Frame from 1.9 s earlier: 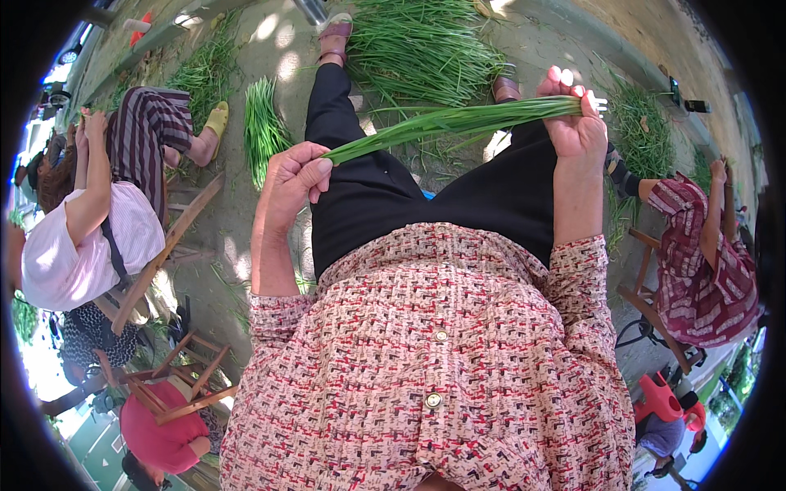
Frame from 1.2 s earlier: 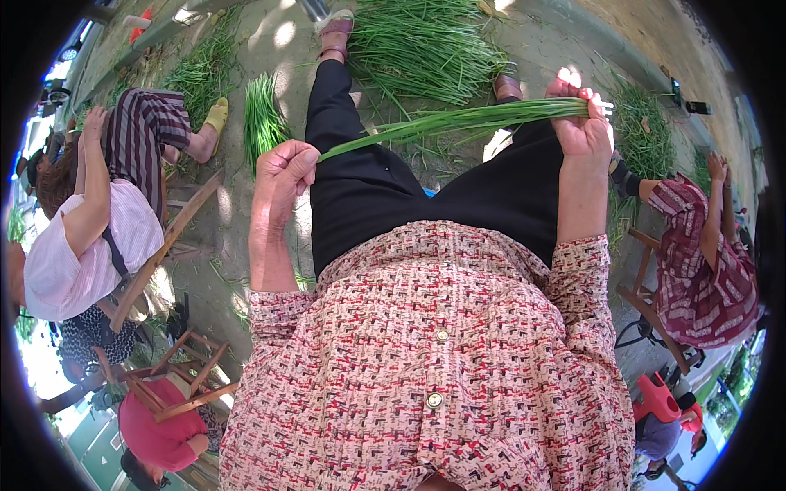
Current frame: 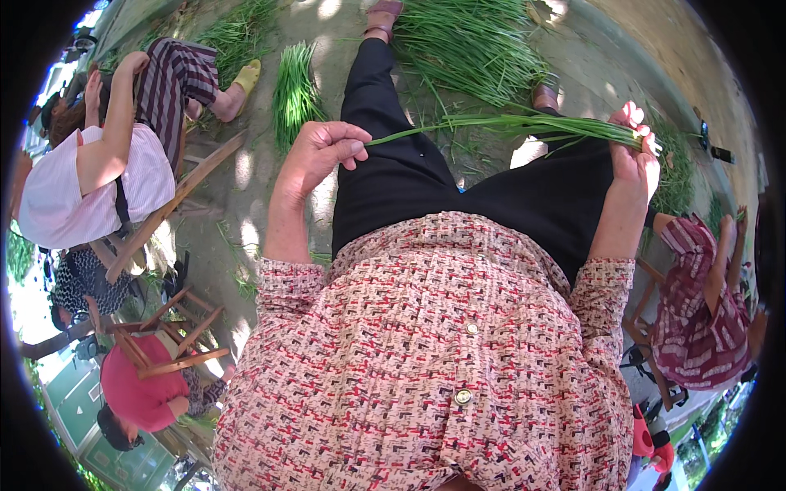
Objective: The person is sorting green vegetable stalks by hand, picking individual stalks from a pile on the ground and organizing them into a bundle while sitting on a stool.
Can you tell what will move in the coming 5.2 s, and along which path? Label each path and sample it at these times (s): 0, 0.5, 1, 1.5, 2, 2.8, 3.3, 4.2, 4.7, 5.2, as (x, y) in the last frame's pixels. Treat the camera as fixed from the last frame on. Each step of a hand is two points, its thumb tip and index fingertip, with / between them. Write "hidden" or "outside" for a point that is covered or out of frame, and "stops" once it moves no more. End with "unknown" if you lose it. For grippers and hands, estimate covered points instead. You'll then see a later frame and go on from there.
bunch of green chive stalks: (528, 124) (550, 126) (663, 129) (584, 110) (443, 106) (390, 139) (387, 118) (382, 111) (381, 113) (389, 113)
bunch of green chive stalks: hidden hidden hidden hidden hidden hidden hidden hidden (414, 97) (443, 85)
left hand: (361, 143)/(367, 139) (357, 129)/(358, 128) (371, 141)/(370, 136) (403, 125)/(397, 92) (473, 148)/(475, 114) (362, 96)/(363, 122) stops
right hand: (648, 131)/(645, 135) (671, 130)/(662, 132) (741, 178)/(737, 176) (618, 75)/(598, 80) (431, 121)/(436, 110) (467, 137)/(467, 128) (443, 123)/(437, 117) (426, 124)/(428, 126) (439, 118)/(439, 115) (480, 101)/(479, 96)

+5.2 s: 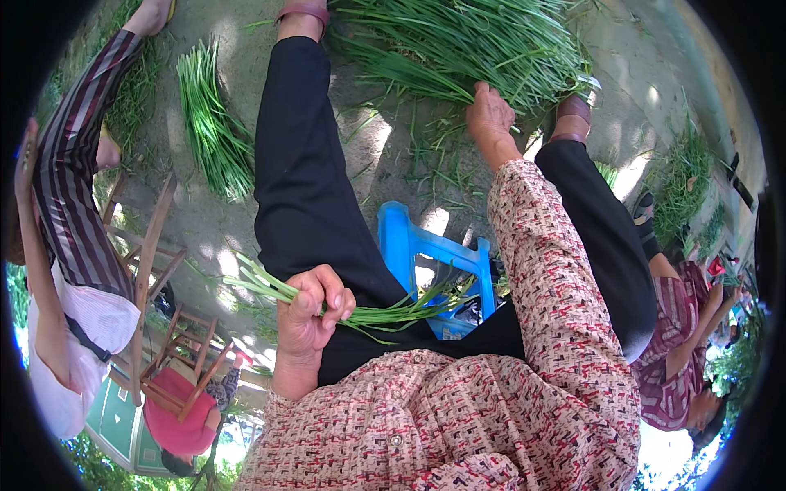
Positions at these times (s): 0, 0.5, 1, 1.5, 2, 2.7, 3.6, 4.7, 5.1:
bunch of green chive stalks: (341, 312) (330, 317) (337, 347) (430, 365) (337, 366) (473, 425) (391, 433) (412, 422) (451, 428)
bunch of green chive stalks: (424, 74) (453, 86) (497, 187) (484, 367) (562, 397) (564, 456) (617, 384) (550, 407) (480, 402)
left hand: (300, 294)/(314, 315) (297, 285)/(313, 304) (320, 321)/(343, 316) (476, 377)/(468, 362) (362, 358)/(336, 338) (492, 433)/(506, 423) (430, 435)/(435, 428) (438, 417)/(457, 422) (468, 419)/(504, 435)
right hand: (479, 105)/(479, 94) (474, 114)/(468, 104) (515, 234)/(502, 216) (469, 382)/(464, 369) (567, 400)/(558, 398) (582, 455)/(565, 461) (602, 383)/(601, 378) (546, 409)/(537, 405) (491, 411)/(484, 396)

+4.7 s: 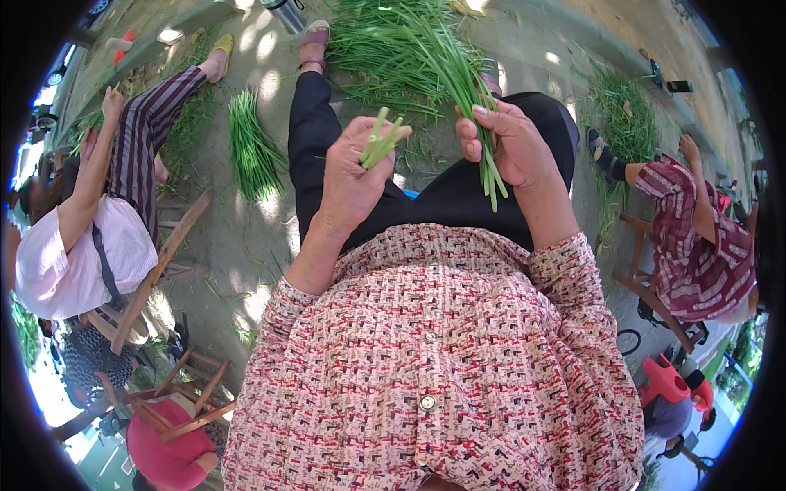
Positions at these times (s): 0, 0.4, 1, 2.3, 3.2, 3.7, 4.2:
bunch of green chive stalks: (372, 155) (415, 167) (354, 146) (252, 148) (363, 139) (308, 158) (340, 127)
bunch of green chive stalks: (467, 92) (427, 135) (398, 127) (231, 121) (390, 120) (438, 114) (415, 129)
left hand: (394, 149)/(404, 131) (431, 164)/(448, 121) (392, 147)/(394, 133) (216, 121)/(238, 114) (392, 122)/(389, 127) (304, 109)/(314, 101) (366, 85)/(369, 82)
right hand: (476, 107)/(466, 108) (445, 146)/(437, 148) (501, 109)/(494, 125) (418, 185)/(420, 173) (371, 107)/(371, 111) (433, 86)/(421, 94) (403, 120)/(395, 129)

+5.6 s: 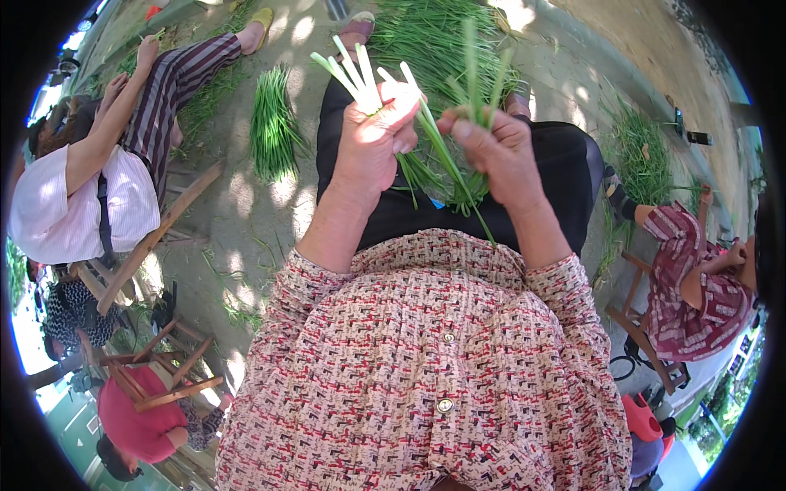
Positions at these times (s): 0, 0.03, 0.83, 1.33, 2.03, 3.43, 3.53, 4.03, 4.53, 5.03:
bunch of green chive stalks: (386, 129) (385, 127) (399, 131) (380, 131) (363, 129) (389, 133) (381, 133) (333, 134) (337, 134) (368, 120)
bunch of green chive stalks: (474, 135) (468, 135) (461, 133) (499, 127) (490, 135) (461, 143) (470, 141) (531, 151) (565, 148) (486, 134)
left hand: (408, 96)/(415, 96) (410, 96)/(415, 96) (439, 116)/(442, 122) (394, 102)/(400, 99) (380, 88)/(392, 90) (425, 104)/(419, 101) (414, 98)/(408, 97) (342, 79)/(344, 81) (350, 80)/(351, 82) (390, 85)/(394, 82)
right hand: (464, 122)/(454, 120) (453, 130)/(443, 128) (439, 134)/(432, 133) (483, 109)/(469, 116) (474, 128)/(466, 139) (446, 135)/(436, 155) (458, 124)/(442, 142) (534, 121)/(514, 129) (558, 119)/(551, 107) (460, 126)/(456, 125)

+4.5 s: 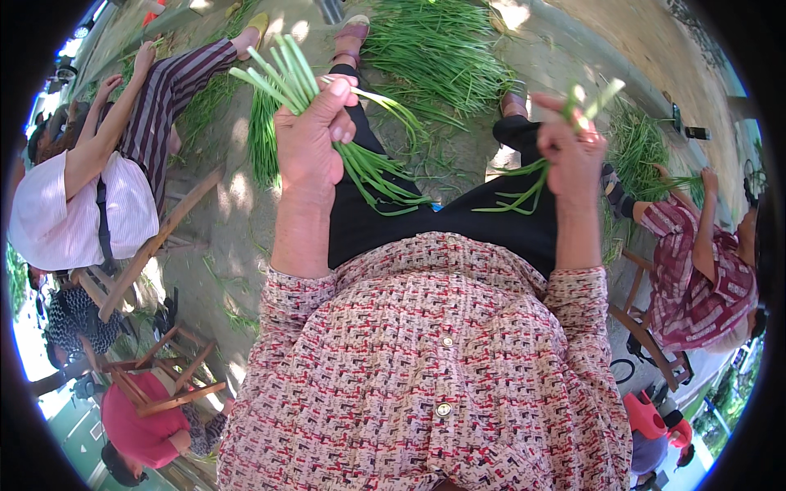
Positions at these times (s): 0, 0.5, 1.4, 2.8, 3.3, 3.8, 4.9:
bunch of green chive stalks: (332, 137) (362, 124) (377, 125) (335, 133) (387, 124) (385, 131) (369, 144)
bunch of green chive stalks: (559, 145) (479, 134) (459, 135) (520, 150) (462, 154) (466, 153) (466, 139)
left hand: (343, 85)/(344, 86) (382, 88)/(386, 85) (391, 97)/(401, 104) (323, 82)/(335, 86) (421, 97)/(420, 86) (422, 107)/(414, 115) (399, 112)/(391, 113)
right hand: (550, 116)/(543, 105) (453, 127)/(449, 126) (431, 126)/(423, 127) (532, 104)/(504, 104) (452, 131)/(434, 155) (447, 135)/(438, 158) (448, 138)/(446, 150)

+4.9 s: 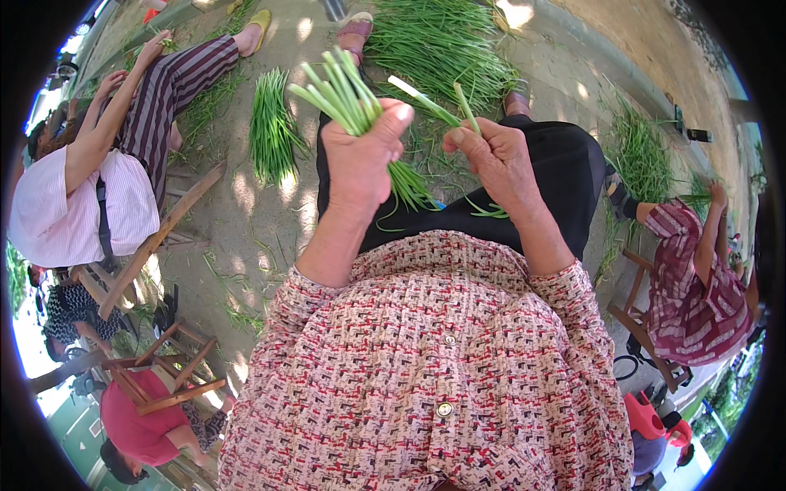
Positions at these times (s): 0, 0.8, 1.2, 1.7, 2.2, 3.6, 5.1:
bunch of green chive stalks: (375, 141) (381, 138) (344, 133) (396, 129) (335, 133) (404, 139) (421, 149)
bunch of green chive stalks: (473, 137) (463, 136) (481, 140) (490, 158) (498, 145) (468, 143) (465, 126)
left hand: (406, 109)/(398, 110) (411, 111)/(411, 114) (379, 97)/(370, 82) (425, 131)/(418, 120) (353, 95)/(357, 100) (443, 131)/(444, 120) (452, 149)/(452, 142)
right hand: (455, 136)/(452, 148) (450, 146)/(453, 145) (469, 147)/(473, 147) (480, 160)/(483, 150) (488, 155)/(491, 153) (447, 136)/(435, 163) (593, 68)/(584, 75)

